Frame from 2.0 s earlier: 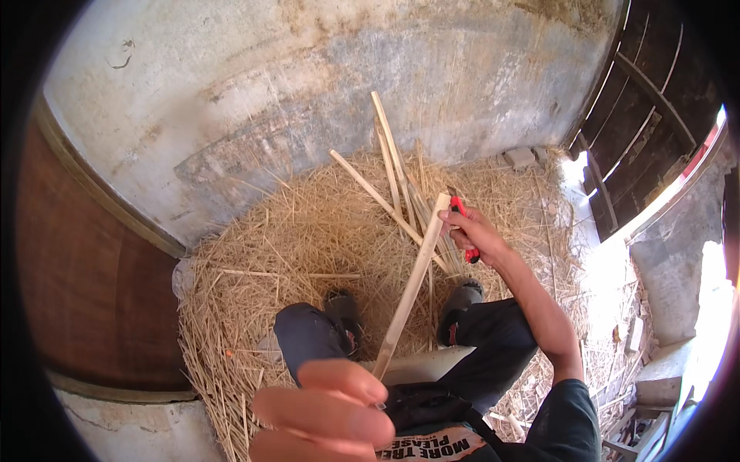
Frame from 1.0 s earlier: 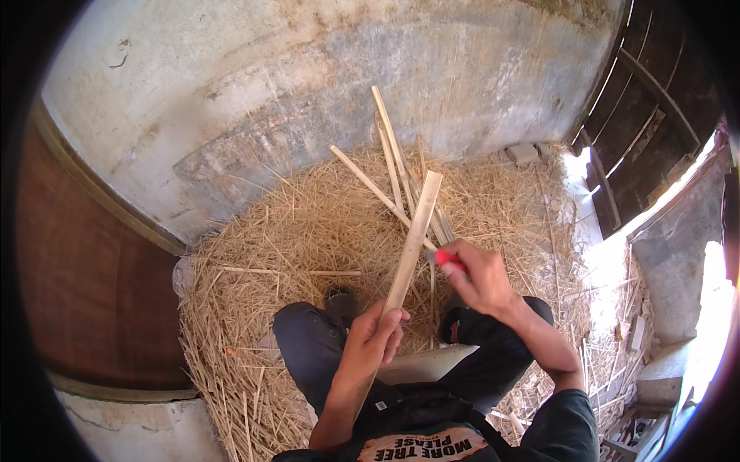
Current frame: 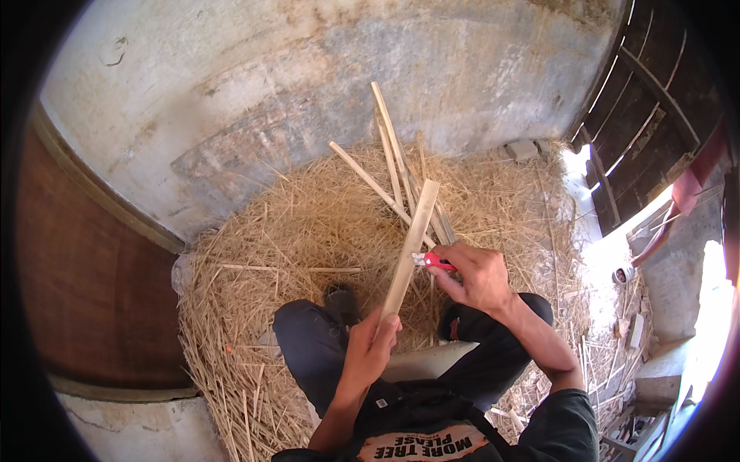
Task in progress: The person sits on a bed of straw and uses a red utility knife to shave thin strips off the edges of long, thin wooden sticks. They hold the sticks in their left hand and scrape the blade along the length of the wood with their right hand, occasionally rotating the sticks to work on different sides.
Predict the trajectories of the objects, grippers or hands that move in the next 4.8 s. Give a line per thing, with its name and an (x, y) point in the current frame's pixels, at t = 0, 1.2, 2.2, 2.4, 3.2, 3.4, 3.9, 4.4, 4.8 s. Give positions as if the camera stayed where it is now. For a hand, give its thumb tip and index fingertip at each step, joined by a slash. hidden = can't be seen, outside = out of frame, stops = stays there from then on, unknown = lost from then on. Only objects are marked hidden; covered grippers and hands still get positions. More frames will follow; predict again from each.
long flat wooden strip: (399, 289) (399, 295) (397, 298) (395, 302) (384, 305) (384, 298) (398, 298) (394, 302) (389, 306)
red utility knife: (439, 262) (428, 292) (426, 289) (431, 273) (485, 244) (477, 231) (422, 294) (417, 294) (413, 295)
left hand: (393, 317)/(398, 331) (399, 316)/(401, 324) (398, 322)/(395, 327) (396, 326)/(393, 335) (379, 322)/(377, 347) (376, 311)/(380, 337) (389, 311)/(394, 337) (387, 316)/(392, 340) (383, 319)/(383, 344)
right hand: (435, 266)/(437, 252) (420, 300)/(425, 285) (421, 296)/(426, 283) (427, 282)/(430, 269) (480, 231)/(489, 232) (468, 235)/(472, 228) (415, 302)/(421, 287) (413, 301)/(416, 288) (410, 301)/(413, 288)

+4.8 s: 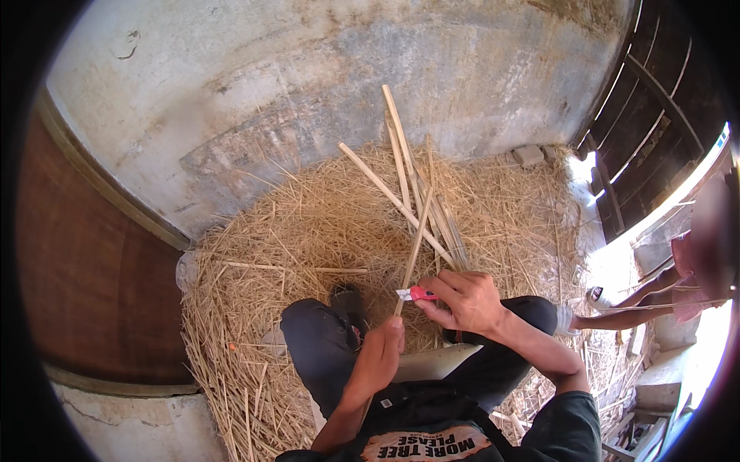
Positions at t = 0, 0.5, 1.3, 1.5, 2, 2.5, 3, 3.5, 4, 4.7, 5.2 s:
long flat wooden strip: (400, 305) (400, 326) (403, 306) (401, 309) (404, 343) (412, 311) (421, 308) (393, 278) (407, 274) (408, 280) (413, 309)
red utility knife: (424, 295) (507, 206) (427, 299) (427, 299) (495, 201) (468, 243) (476, 229) (451, 270) (420, 303) (422, 301) (497, 222)
left hand: (394, 317)/(393, 343) (391, 343)/(391, 366) (401, 320)/(404, 327) (398, 321)/(400, 338) (396, 355)/(394, 377) (399, 315)/(408, 346) (400, 351)/(412, 350) (380, 331)/(381, 339) (387, 319)/(390, 332) (387, 321)/(395, 338) (389, 347)/(390, 360)
right hand: (421, 300)/(424, 288) (495, 210)/(496, 204) (423, 309)/(426, 293) (422, 306)/(425, 291) (485, 200)/(486, 200) (443, 242)/(436, 243) (445, 232)/(444, 228) (445, 273)/(443, 259) (415, 311)/(415, 292) (416, 308)/(418, 290) (486, 226)/(485, 218)

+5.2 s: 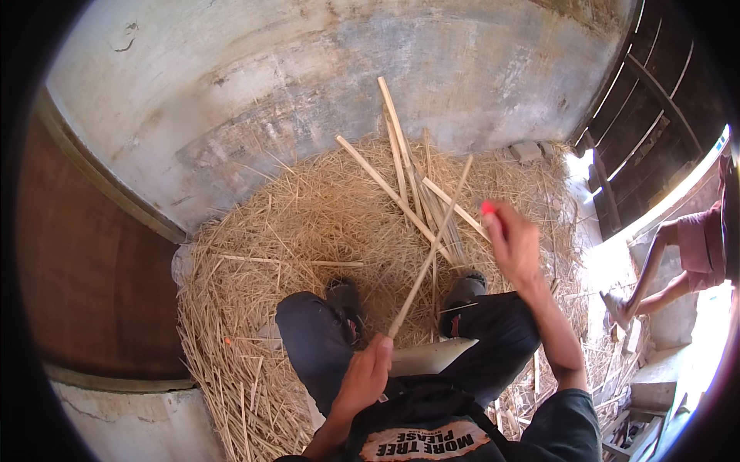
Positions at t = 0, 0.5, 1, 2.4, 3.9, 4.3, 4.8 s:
long flat wooden strip: (408, 303) (405, 271) (401, 274) (400, 274) (415, 272) (410, 271) (405, 271)
red utility knife: (493, 215) (420, 293) (418, 290) (422, 297) (428, 300) (424, 297) (420, 293)
left hand: (385, 341)/(386, 354) (389, 314)/(389, 326) (385, 317)/(386, 327) (384, 319)/(382, 329) (400, 321)/(392, 329) (396, 318)/(389, 326) (392, 320)/(385, 327)
right hand: (482, 219)/(480, 211) (415, 302)/(420, 287) (413, 299)/(416, 283) (417, 303)/(421, 289) (422, 307)/(427, 293) (418, 305)/(423, 286) (417, 298)/(422, 282)

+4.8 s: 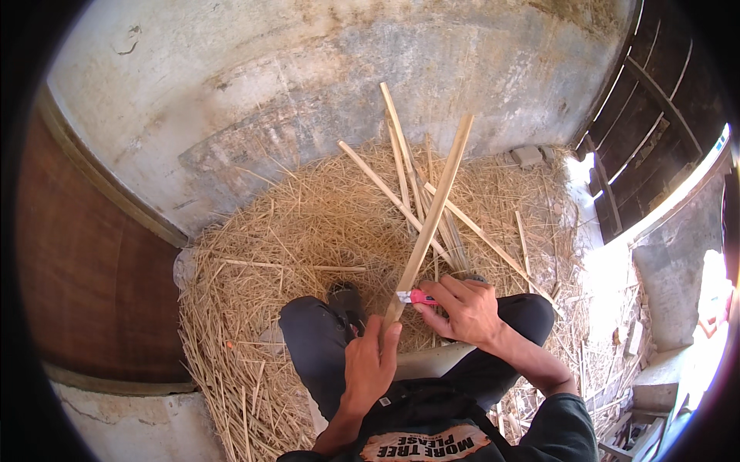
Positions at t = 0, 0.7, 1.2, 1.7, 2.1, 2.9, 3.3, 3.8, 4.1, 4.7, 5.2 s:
long flat wooden strip: (409, 276) (411, 274) (415, 271) (412, 277) (408, 297) (413, 276) (412, 279) (407, 285) (390, 308) (405, 279) (431, 277)
red utility knife: (424, 298) (436, 295) (433, 296) (433, 290) (478, 263) (432, 299) (431, 299) (431, 292) (500, 227) (477, 221) (477, 235)
left hand: (396, 324)/(389, 331) (398, 324)/(389, 329) (407, 320)/(395, 323) (403, 323)/(391, 328) (400, 340)/(388, 345) (405, 322)/(392, 327) (403, 326)/(390, 331) (398, 336)/(385, 341) (384, 347)/(376, 351) (372, 318)/(400, 353) (397, 317)/(419, 340)
right hand: (421, 303)/(426, 286) (427, 304)/(432, 288) (425, 305)/(431, 288) (431, 293)/(435, 280) (469, 264)/(470, 253) (424, 307)/(430, 291) (425, 307)/(429, 289) (439, 281)/(444, 270) (492, 226)/(494, 219) (455, 216)/(447, 210) (452, 238)/(449, 225)

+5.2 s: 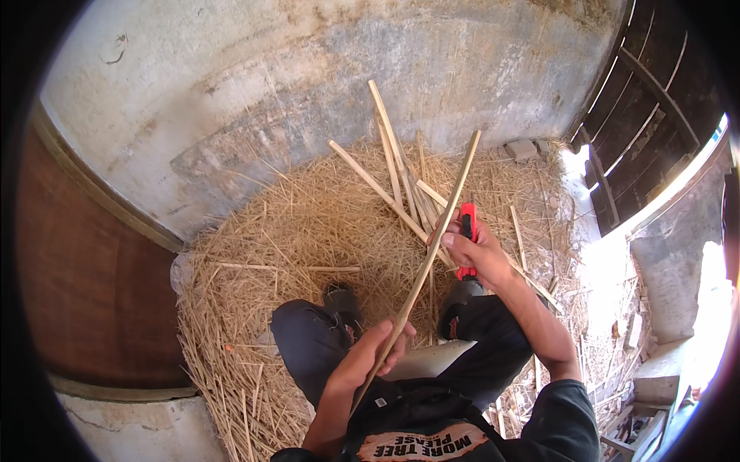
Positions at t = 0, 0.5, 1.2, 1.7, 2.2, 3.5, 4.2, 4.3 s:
long flat wooden strip: (421, 278) (417, 278) (395, 259) (394, 256) (398, 279) (393, 263) stops
red utility knife: (467, 234) (469, 230) (409, 286) (408, 286) (451, 228) (404, 293) stops
left hand: (387, 319)/(411, 341) (392, 318)/(406, 334) (380, 303)/(380, 314) (384, 302)/(379, 308) (387, 321)/(382, 326) (384, 308)/(379, 312) unknown
right hand: (441, 238)/(438, 225) (441, 228)/(444, 222) (405, 296)/(405, 278) (405, 295)/(405, 277) (440, 233)/(442, 221) (401, 301)/(404, 284) stops

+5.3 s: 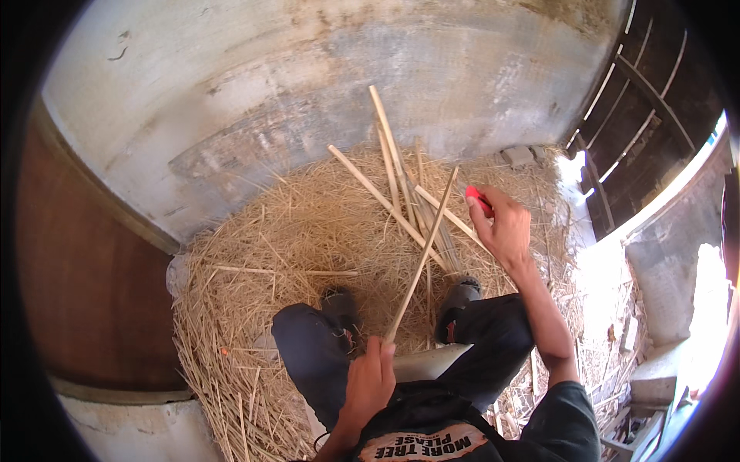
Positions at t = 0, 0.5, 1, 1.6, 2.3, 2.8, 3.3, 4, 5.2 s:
long flat wooden strip: (404, 307) (397, 278) (398, 273) (397, 277) (402, 314) (393, 317) (385, 294) (407, 276) (409, 288)
red utility knife: (479, 201) (417, 296) (408, 300) (412, 293) (462, 229) (467, 190) (473, 238) (412, 309) (473, 250)
left hand: (388, 345)/(383, 350) (383, 322)/(379, 326) (390, 316)/(381, 318) (386, 320)/(378, 323) (388, 353)/(381, 355) (376, 359)/(371, 362) (370, 335)/(377, 346) (388, 322)/(394, 329) (381, 332)/(398, 355)
right hand: (471, 200)/(476, 194) (411, 303)/(413, 288) (406, 307)/(409, 293) (408, 301)/(411, 290) (456, 231)/(461, 220) (460, 189)/(462, 182) (465, 238)/(466, 231) (407, 318)/(410, 300) (460, 257)/(456, 248)

